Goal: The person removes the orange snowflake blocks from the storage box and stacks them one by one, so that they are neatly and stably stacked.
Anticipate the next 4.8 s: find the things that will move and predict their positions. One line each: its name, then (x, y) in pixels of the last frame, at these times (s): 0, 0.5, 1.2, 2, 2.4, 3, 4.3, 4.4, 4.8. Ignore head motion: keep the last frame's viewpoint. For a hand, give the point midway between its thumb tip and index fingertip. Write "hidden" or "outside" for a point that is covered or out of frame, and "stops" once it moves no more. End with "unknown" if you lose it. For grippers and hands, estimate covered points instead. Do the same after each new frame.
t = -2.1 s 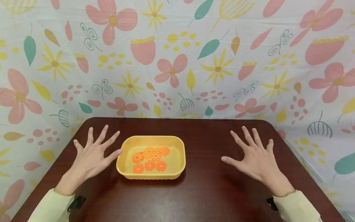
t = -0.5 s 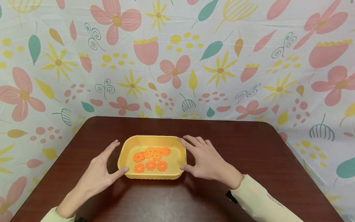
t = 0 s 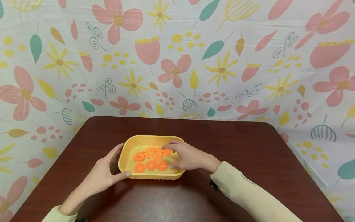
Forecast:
orange snowflake block: (163, 166) (163, 166) (162, 166) (163, 164) (162, 164) (161, 164) (168, 154) (170, 152) (181, 147)
right hand: (171, 158) (167, 161) (169, 166) (170, 166) (169, 165) (169, 165) (174, 155) (176, 153) (187, 149)

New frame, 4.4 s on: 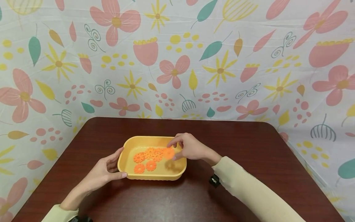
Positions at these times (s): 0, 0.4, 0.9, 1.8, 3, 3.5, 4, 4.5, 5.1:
orange snowflake block: (169, 153) (180, 148) (195, 147) (209, 152) stops
right hand: (175, 154) (186, 149) (202, 149) (217, 153) (216, 154) (215, 154) (216, 154) (209, 150) (185, 153)

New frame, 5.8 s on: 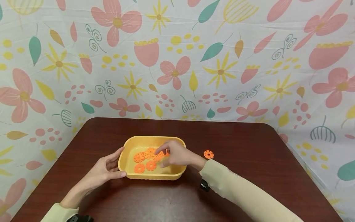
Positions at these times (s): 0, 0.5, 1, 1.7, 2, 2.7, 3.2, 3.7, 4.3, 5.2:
right hand: (164, 161) (158, 165) stops

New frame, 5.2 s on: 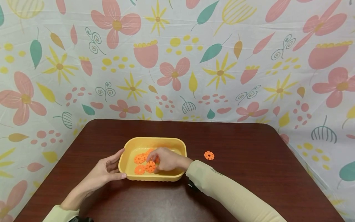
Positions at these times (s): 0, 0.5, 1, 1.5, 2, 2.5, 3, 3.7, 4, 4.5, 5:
orange snowflake block: (150, 166) (151, 163) (156, 159) (166, 156) (179, 153) (196, 149) (207, 151) (210, 155) stops
right hand: (157, 168) (158, 164) (162, 160) (170, 157) (185, 154) (202, 151) (213, 152) (217, 155) stops

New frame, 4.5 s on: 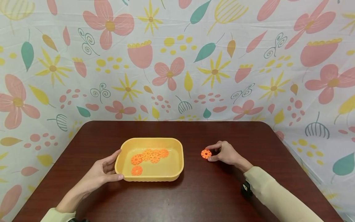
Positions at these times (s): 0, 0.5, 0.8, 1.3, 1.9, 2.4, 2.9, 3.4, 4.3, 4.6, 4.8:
right hand: (212, 154) (212, 154) (212, 154) (213, 154) (200, 155) (182, 158) (166, 161) (153, 166) (146, 170) stops

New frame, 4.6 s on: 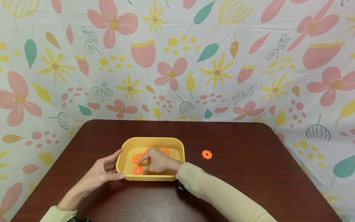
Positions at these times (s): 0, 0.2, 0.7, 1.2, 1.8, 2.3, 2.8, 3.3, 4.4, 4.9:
orange snowflake block: (138, 170) (138, 170) (137, 170) (137, 171) (144, 169) (148, 166) (148, 166) (148, 166) (160, 157) (177, 152)
right hand: (146, 170) (145, 170) (145, 170) (145, 171) (151, 170) (155, 167) (154, 167) (155, 167) (165, 158) (184, 153)

